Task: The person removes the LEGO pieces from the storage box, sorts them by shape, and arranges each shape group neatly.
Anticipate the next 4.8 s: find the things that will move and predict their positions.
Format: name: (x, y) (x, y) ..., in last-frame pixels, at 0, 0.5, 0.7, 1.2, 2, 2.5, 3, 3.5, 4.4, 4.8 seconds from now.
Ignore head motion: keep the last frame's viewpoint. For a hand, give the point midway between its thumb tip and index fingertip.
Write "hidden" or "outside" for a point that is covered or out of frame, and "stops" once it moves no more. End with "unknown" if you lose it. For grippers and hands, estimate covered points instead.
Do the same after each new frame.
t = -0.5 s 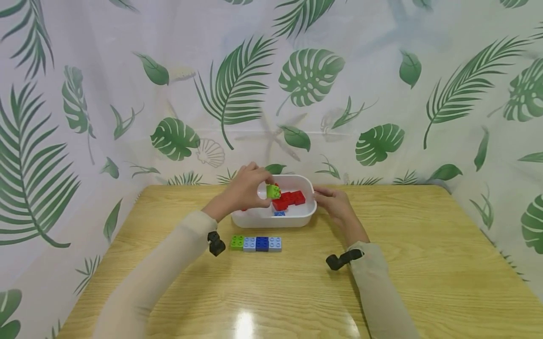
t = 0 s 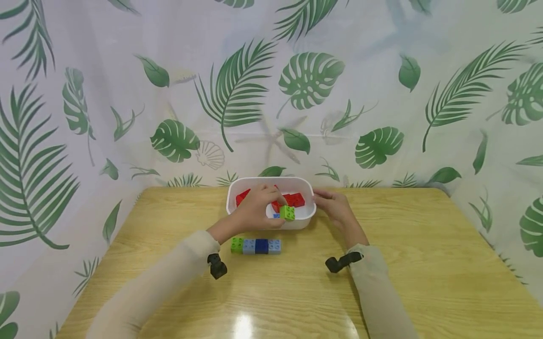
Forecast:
green square LEGO brick: (288, 213) (292, 231) (293, 237) (291, 244) (288, 245) stops
left hand: (292, 210) (296, 227) (297, 232) (297, 238) (291, 238) (292, 237) (294, 229) (286, 204) (287, 208) (291, 211)

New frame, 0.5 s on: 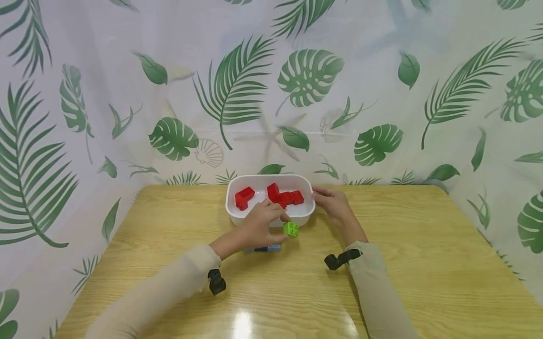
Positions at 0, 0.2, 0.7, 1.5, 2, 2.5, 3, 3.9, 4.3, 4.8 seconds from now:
green square LEGO brick: (291, 229) (292, 235) (291, 242) (287, 243) stops
left hand: (296, 224) (296, 230) (297, 235) (291, 236) (291, 235) (293, 227) (285, 202) (286, 206) (290, 209) (292, 204)

